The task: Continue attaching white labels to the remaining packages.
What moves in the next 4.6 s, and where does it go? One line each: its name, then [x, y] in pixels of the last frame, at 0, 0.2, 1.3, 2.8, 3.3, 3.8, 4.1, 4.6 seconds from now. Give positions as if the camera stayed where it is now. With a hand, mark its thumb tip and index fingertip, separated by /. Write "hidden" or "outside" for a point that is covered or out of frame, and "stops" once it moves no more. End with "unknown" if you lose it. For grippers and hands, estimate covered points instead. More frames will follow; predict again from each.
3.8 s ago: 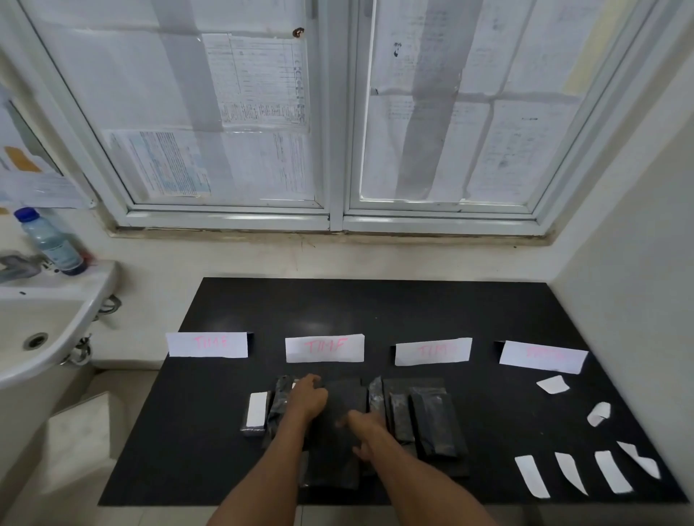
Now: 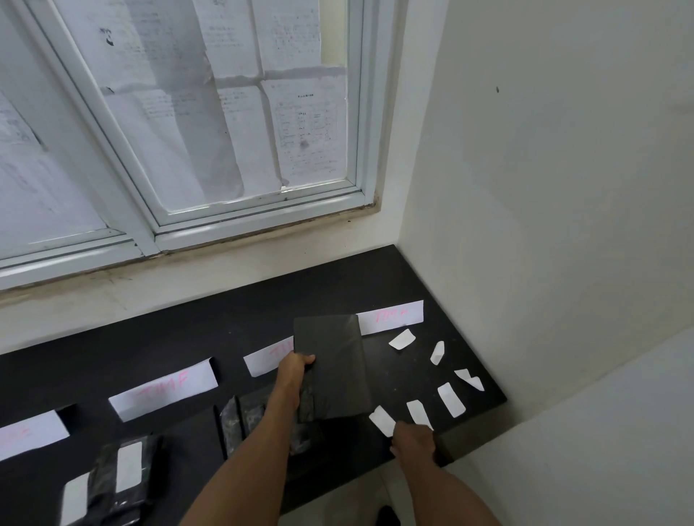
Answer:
large flat black package: [332, 367] [332, 356] [216, 377] outside outside outside stops
white label: [382, 421] [391, 385] [188, 372] outside outside outside stops
left hand: [315, 363]/[316, 357] [316, 351]/[316, 348] [164, 363]/[164, 380] outside outside [10, 483]/[9, 481] [139, 407]/[134, 401] [361, 380]/[343, 370]
right hand: [398, 428]/[398, 432] [405, 400]/[398, 404] [160, 403]/[213, 353] outside outside outside/[17, 479] [141, 419]/[165, 397] [389, 394]/[391, 394]

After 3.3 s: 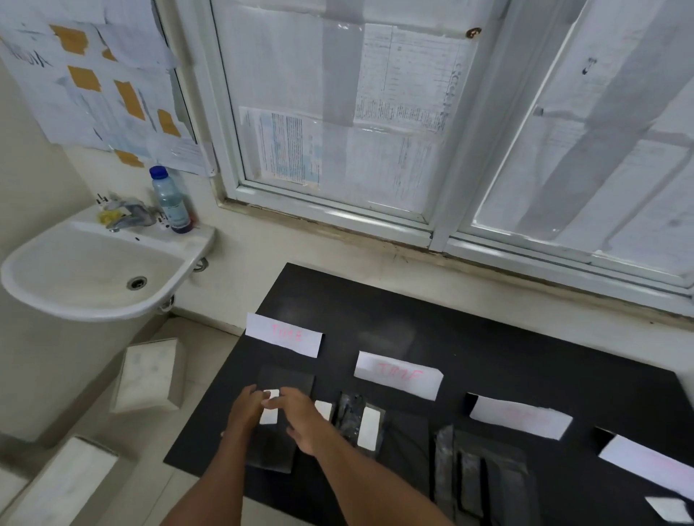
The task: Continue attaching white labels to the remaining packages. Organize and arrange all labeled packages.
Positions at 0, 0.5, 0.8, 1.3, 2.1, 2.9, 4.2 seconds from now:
medium black wrapped package: [507, 497] [507, 497] [507, 497] [507, 497] [507, 497] [508, 491] [541, 421]
white label: outside outside outside outside outside outside [550, 414]
left hand: [266, 397]/[257, 391] [319, 389]/[308, 381] [428, 401]/[412, 386] outside/[633, 515] outside/[606, 519] outside/[502, 486] [576, 425]/[580, 436]
right hand: [255, 408]/[267, 395] [321, 409]/[332, 394] [451, 425]/[455, 409] outside outside outside [583, 449]/[583, 465]

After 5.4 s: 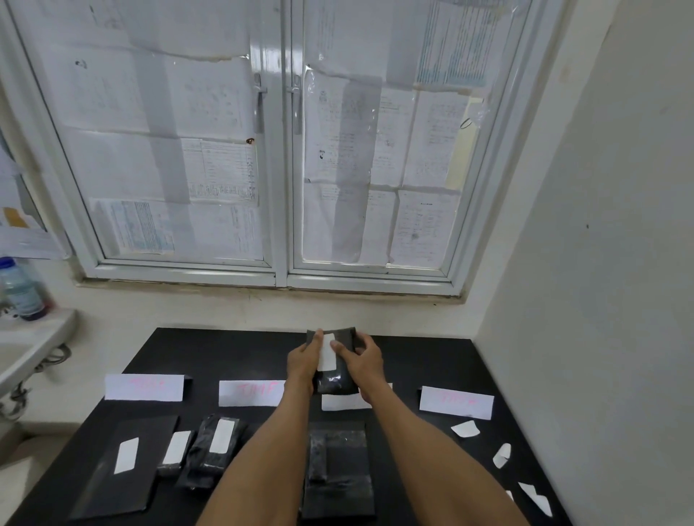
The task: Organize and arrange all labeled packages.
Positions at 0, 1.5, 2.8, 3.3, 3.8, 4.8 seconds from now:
medium black wrapped package: [333, 361] [315, 360] [127, 457] [123, 468] stops
small black wrapped package: [318, 457] [318, 457] hidden hidden hidden [339, 455]
white label: [326, 352] [315, 355] [125, 451] [121, 460] stops
left hand: [324, 333]/[328, 349] [303, 371]/[307, 349] [120, 457]/[108, 424] [122, 476]/[121, 448] [244, 407]/[249, 385] [334, 452]/[320, 425]
right hand: [330, 342]/[348, 333] [311, 393]/[324, 344] [127, 457]/[115, 426] [141, 449]/[133, 435] [254, 408]/[259, 391] [349, 455]/[357, 442]

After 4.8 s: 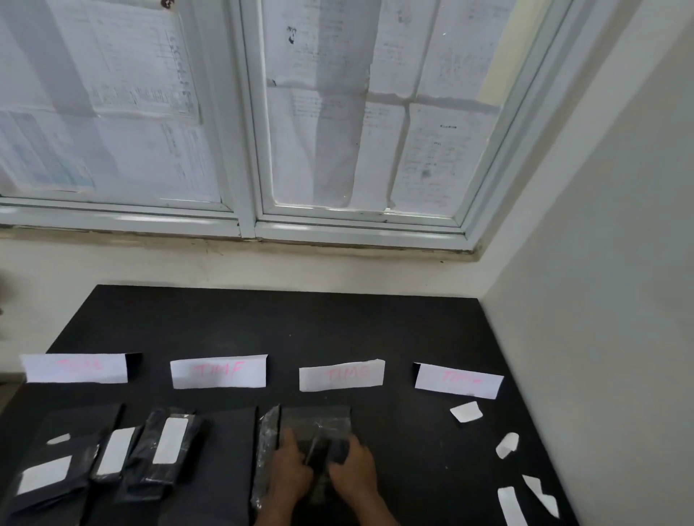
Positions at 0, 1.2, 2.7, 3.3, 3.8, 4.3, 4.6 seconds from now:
small black wrapped package: [319, 452] [496, 479] [332, 335] [307, 331] [306, 342] [277, 348] [199, 371]
white label: [511, 506] [536, 509] [336, 335] [309, 328] [304, 340] [275, 345] [199, 367]
left hand: [310, 464]/[294, 425] [484, 495]/[485, 475] [316, 328]/[325, 305] [304, 326]/[306, 303] [293, 308]/[293, 311] [260, 311]/[267, 319] [190, 346]/[194, 339]
right hand: [329, 466]/[340, 442] outside/[539, 515] [350, 333]/[366, 311] [324, 325]/[347, 300] [301, 346]/[315, 315] [295, 341]/[307, 319] [223, 364]/[236, 338]

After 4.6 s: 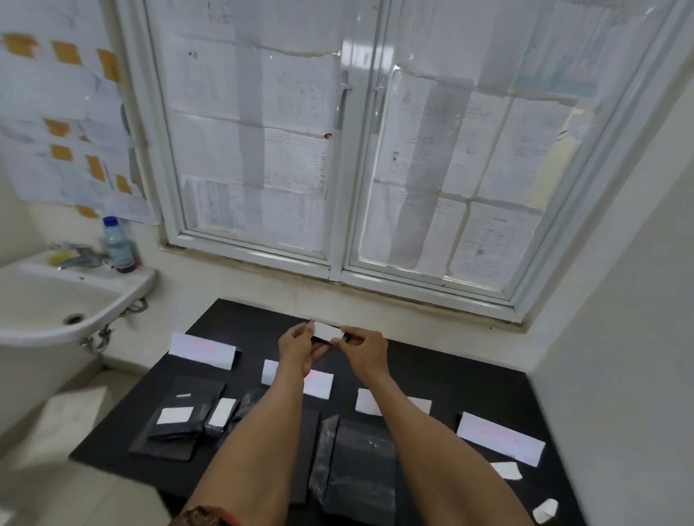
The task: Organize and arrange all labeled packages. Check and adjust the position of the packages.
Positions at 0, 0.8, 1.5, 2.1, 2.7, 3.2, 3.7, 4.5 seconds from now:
small black wrapped package: [327, 334] [192, 412] stops
white label: [327, 332] [192, 410] stops
creased white label: outside outside outside outside outside outside outside [384, 425]
left hand: [314, 326]/[312, 326] [182, 415]/[186, 413] [256, 366]/[252, 369] [497, 460]/[487, 453] [534, 501]/[531, 494] [536, 515]/[532, 506] [538, 503]/[532, 499] [343, 428]/[337, 423]
right hand: [334, 341]/[341, 328] [195, 417]/[189, 414] [261, 390]/[258, 382] [530, 510]/[530, 503] outside outside outside [396, 432]/[393, 419]

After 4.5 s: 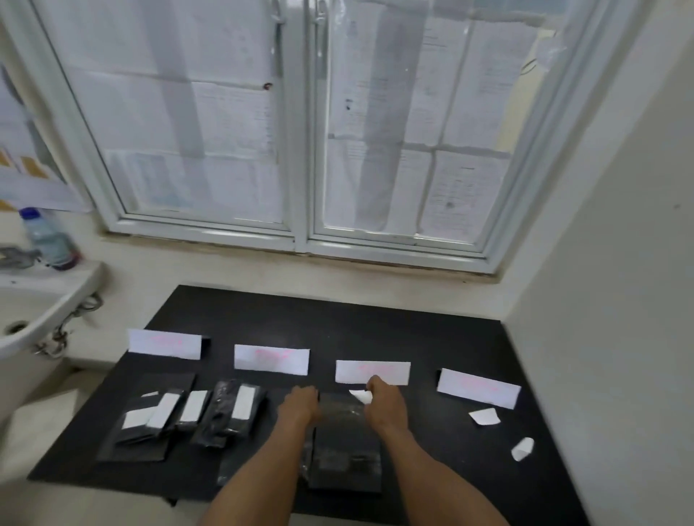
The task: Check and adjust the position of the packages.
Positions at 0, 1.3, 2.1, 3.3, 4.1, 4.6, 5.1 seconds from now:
long narrow black wrapped package: [308, 450] [310, 410] [317, 349] [318, 363] [300, 363] stops
creased white label: [361, 396] [339, 417] [319, 344] [314, 360] [310, 347] [297, 353] [295, 358]
left hand: [318, 407]/[312, 401] [307, 411]/[307, 405] [307, 361]/[317, 356] [305, 382]/[319, 357] [286, 372]/[298, 359] [281, 362]/[297, 351] [292, 375]/[300, 351]
right hand: [372, 404]/[369, 391] [357, 409]/[350, 405] [328, 349]/[341, 343] [318, 350]/[332, 346] [321, 348]/[321, 345] [308, 354]/[307, 352] [306, 355]/[307, 351]

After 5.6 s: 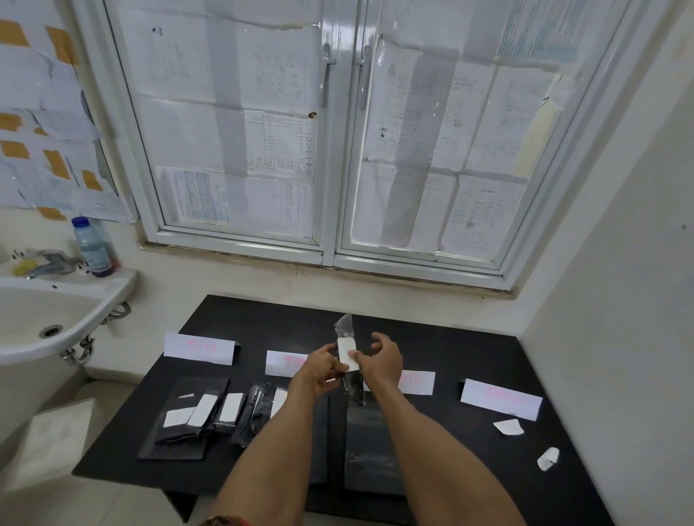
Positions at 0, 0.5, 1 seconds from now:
long narrow black wrapped package: [349, 359] [335, 364] [337, 354]
creased white label: [347, 354] [334, 362] [338, 355]
left hand: [345, 374]/[348, 347] [335, 344]/[337, 359] [327, 366]/[325, 346]
right hand: [352, 351]/[367, 337] [340, 358]/[344, 343] [336, 369]/[346, 355]

